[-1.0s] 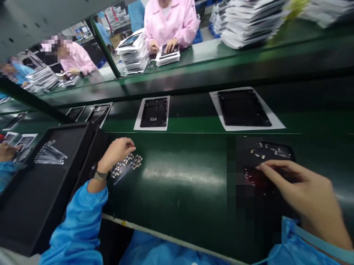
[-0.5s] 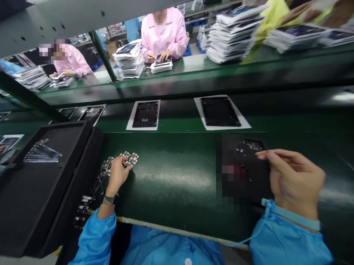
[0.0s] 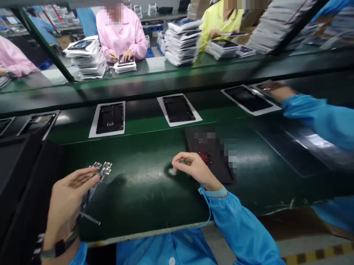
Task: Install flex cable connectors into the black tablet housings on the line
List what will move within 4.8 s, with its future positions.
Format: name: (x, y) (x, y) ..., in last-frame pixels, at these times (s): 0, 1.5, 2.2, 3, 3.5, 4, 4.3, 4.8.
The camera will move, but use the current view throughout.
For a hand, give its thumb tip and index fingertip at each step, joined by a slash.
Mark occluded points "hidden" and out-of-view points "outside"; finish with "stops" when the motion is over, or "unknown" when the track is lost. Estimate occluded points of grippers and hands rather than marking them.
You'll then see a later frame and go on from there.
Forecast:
black tablet housing on white sheet: (179, 108) (179, 108) (179, 108) (154, 111) (143, 128) (144, 171) (144, 169) (144, 166)
flex cable with connector board: (95, 184) (148, 178) (149, 172) (131, 147) (130, 147) (130, 146) (130, 146) (134, 149)
left hand: (104, 175)/(99, 169) (156, 174)/(152, 173) (149, 169)/(146, 166) (124, 156)/(121, 152) unknown
right hand: (172, 163)/(174, 165) (153, 178)/(157, 182) (157, 175)/(157, 175) (167, 112)/(172, 112) (159, 132)/(159, 137) (164, 177)/(166, 175) (163, 184)/(164, 181) (159, 178)/(159, 180)

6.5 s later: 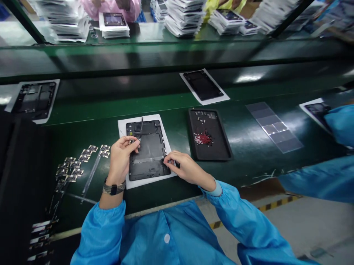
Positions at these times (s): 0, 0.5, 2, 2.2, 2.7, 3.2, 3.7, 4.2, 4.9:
flex cable with connector board: (141, 129) (154, 165) (157, 156) (157, 156) (157, 156) (155, 155) (157, 156) stops
left hand: (141, 141)/(137, 139) (156, 169)/(159, 171) (157, 171)/(152, 163) stops
right hand: (166, 163)/(164, 166) (161, 166)/(161, 168) (159, 172)/(160, 176) stops

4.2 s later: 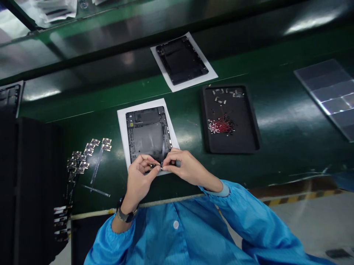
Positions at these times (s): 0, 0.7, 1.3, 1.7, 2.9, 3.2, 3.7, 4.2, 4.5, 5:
black tablet housing on white sheet: (148, 135) (148, 135) (148, 135) (148, 135) (154, 143) (155, 141) (127, 96) (117, 84) (103, 85) (103, 85)
black tablet housing on white sheet: (181, 60) (181, 60) (181, 60) (181, 60) (150, 71) (146, 71) (166, 86) (165, 143) (162, 139) (162, 139)
flex cable with connector board: (163, 147) (161, 148) (162, 149) (164, 148) (66, 87) stops
left hand: (161, 166)/(153, 161) (161, 166)/(153, 159) (162, 168)/(155, 161) (163, 168)/(157, 162) (130, 113)/(131, 114) (131, 110)/(133, 112) (114, 62)/(112, 62) (103, 53)/(98, 50) (85, 50)/(86, 55) (102, 177)/(100, 168)
right hand: (162, 167)/(163, 170) (164, 166)/(162, 168) (163, 168)/(164, 171) (164, 168)/(165, 172) (167, 70)/(173, 70) (158, 64)/(164, 64) (175, 87)/(173, 99) (186, 149)/(184, 152) (230, 126)/(219, 125) (218, 108)/(219, 111)

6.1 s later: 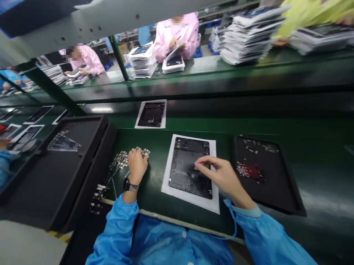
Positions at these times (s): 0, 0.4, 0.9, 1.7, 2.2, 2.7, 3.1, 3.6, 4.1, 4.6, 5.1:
flex cable with connector board: (143, 155) (146, 160) (175, 166) (171, 179) (171, 175) (171, 176) (166, 165) (184, 158) (199, 167) stops
left hand: (146, 155)/(145, 154) (152, 156)/(148, 154) (183, 159)/(179, 157) (186, 162)/(183, 160) (187, 165)/(184, 162) (188, 163)/(184, 162) (168, 147)/(164, 143) (180, 155)/(176, 146) (197, 181)/(195, 182) (194, 182)/(197, 181) (197, 179)/(194, 172)
right hand: (196, 163)/(197, 165) (187, 169)/(187, 172) (189, 167)/(187, 170) (190, 165)/(187, 168) (188, 169)/(187, 171) (188, 167)/(187, 169) (204, 176)/(207, 178) (202, 183)/(200, 183) (198, 182)/(194, 184) stops

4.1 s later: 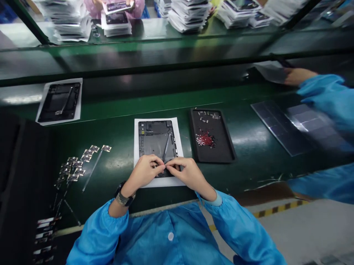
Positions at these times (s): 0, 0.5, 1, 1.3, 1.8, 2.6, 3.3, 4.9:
flex cable with connector board: (165, 149) (168, 149) (170, 149) (170, 149) (169, 148) (171, 148) (173, 151) (106, 91)
left hand: (166, 166)/(165, 168) (164, 168)/(166, 166) (166, 165)/(162, 157) (166, 165)/(161, 159) (164, 165)/(161, 161) (165, 167)/(162, 164) (168, 170)/(163, 165) (142, 117)/(142, 119)
right hand: (167, 166)/(164, 169) (167, 166)/(166, 169) (167, 167)/(166, 171) (166, 167)/(166, 172) (166, 168)/(165, 172) (167, 170)/(167, 174) (168, 173)/(168, 175) (244, 133)/(233, 128)

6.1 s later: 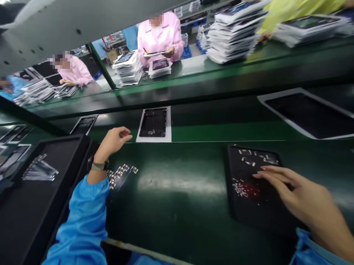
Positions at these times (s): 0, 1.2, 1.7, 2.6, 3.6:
flex cable with connector board: hidden (161, 185) (163, 192) (163, 196) (163, 197)
left hand: (131, 137)/(131, 136) (166, 185)/(166, 173) (175, 188)/(172, 181) (176, 191)/(173, 185) (174, 191)/(170, 185)
right hand: (263, 171)/(261, 173) (181, 187)/(178, 190) (175, 192)/(176, 196) (176, 196)/(177, 202) (174, 195)/(174, 197)

